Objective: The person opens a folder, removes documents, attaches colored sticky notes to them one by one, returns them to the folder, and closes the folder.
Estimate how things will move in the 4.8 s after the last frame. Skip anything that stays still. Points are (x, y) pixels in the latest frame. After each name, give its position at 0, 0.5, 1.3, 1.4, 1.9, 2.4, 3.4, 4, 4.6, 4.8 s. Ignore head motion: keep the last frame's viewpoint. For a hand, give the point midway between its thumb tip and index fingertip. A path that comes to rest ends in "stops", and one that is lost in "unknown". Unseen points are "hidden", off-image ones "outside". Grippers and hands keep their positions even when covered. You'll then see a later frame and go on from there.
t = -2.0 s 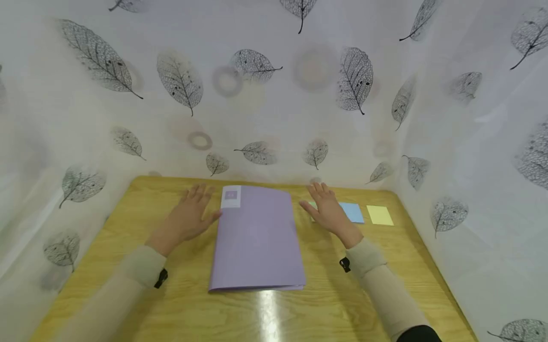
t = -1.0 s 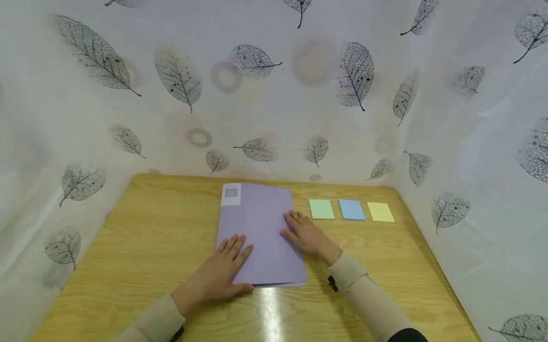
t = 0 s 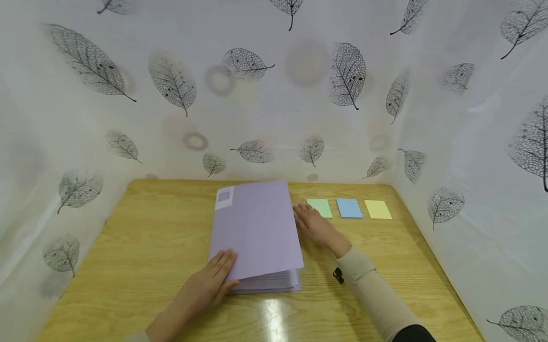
purple folder: (256, 231) (246, 228) (203, 234) (201, 235) (204, 232) (205, 234) (204, 234) (215, 234) (205, 226) (205, 229)
left hand: (234, 269) (217, 268) (182, 266) (179, 266) (169, 269) (162, 275) (167, 272) (208, 276) (196, 270) (195, 273)
right hand: (295, 213) (287, 225) (286, 223) (286, 223) (287, 219) unknown

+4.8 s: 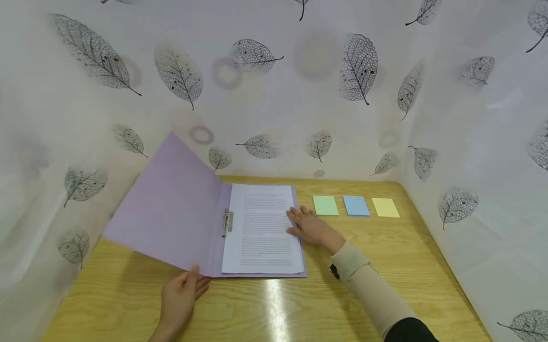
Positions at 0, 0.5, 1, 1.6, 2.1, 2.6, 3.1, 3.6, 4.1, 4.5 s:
purple folder: (211, 225) (210, 225) (211, 226) (211, 225) (211, 220) (212, 221) (211, 222) (210, 224) (208, 205) (204, 193)
left hand: (200, 269) (176, 259) (107, 233) (170, 238) (215, 241) (223, 242) (223, 243) (219, 237) (222, 218) (220, 205)

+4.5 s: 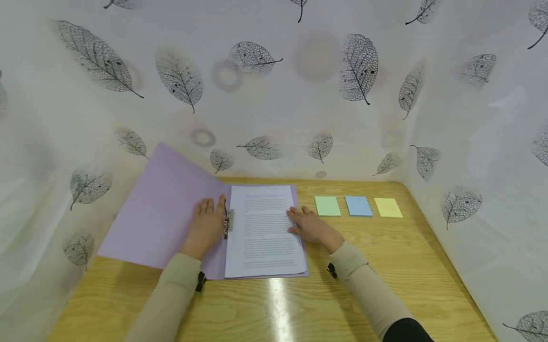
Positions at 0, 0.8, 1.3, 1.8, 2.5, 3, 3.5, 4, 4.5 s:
purple folder: (205, 195) (208, 194) (209, 194) (204, 204) (189, 225) (173, 226) (164, 226) (155, 227) (147, 229)
stack of printed white documents: (264, 229) (264, 229) (264, 229) (267, 228) (275, 225) (277, 226) (277, 225) hidden hidden
left hand: (222, 206) (226, 211) (227, 211) (217, 212) (195, 215) (181, 217) (174, 217) (163, 217) (157, 217)
right hand: (288, 221) (266, 240) (223, 276) (226, 274) (236, 269) stops

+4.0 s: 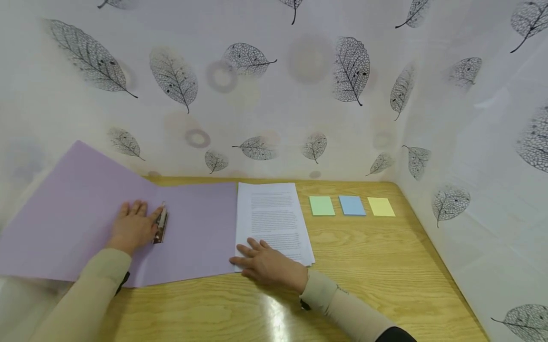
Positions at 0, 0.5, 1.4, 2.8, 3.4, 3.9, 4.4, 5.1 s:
green sticky note pad: (322, 205) (322, 205) (322, 205) (322, 205) (320, 203) (306, 200) (265, 219) (252, 236)
left hand: (157, 218) (151, 218) (236, 229) (243, 248) (242, 247) (245, 229) (253, 219) (245, 225)

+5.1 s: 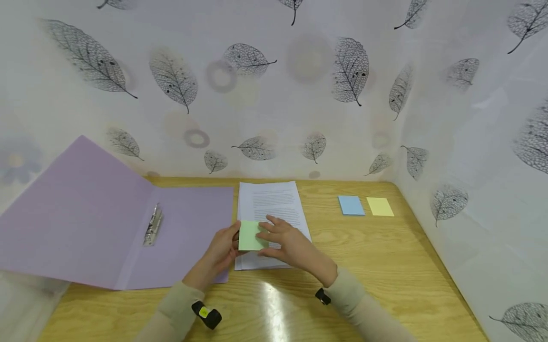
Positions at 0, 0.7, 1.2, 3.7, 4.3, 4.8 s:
green sticky note pad: (253, 236) (253, 245) (255, 245) (157, 312) (152, 309) (152, 309)
single green sticky note: hidden (251, 232) (255, 231) (278, 208) stops
left hand: (244, 225) (245, 229) (247, 234) (144, 312) (134, 307) (136, 304)
right hand: (256, 246) (261, 240) (263, 231) (286, 212) stops

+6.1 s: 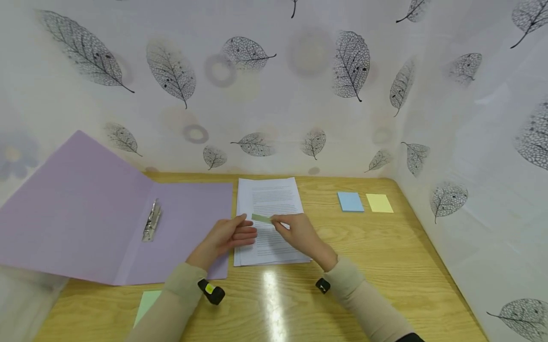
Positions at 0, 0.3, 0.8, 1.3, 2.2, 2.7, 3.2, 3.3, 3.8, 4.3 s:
left hand: (248, 220) (252, 219) (247, 212) (242, 204) (249, 210) stops
right hand: (271, 223) (267, 228) (269, 213) (263, 205) (261, 203) (264, 201) (262, 209) stops

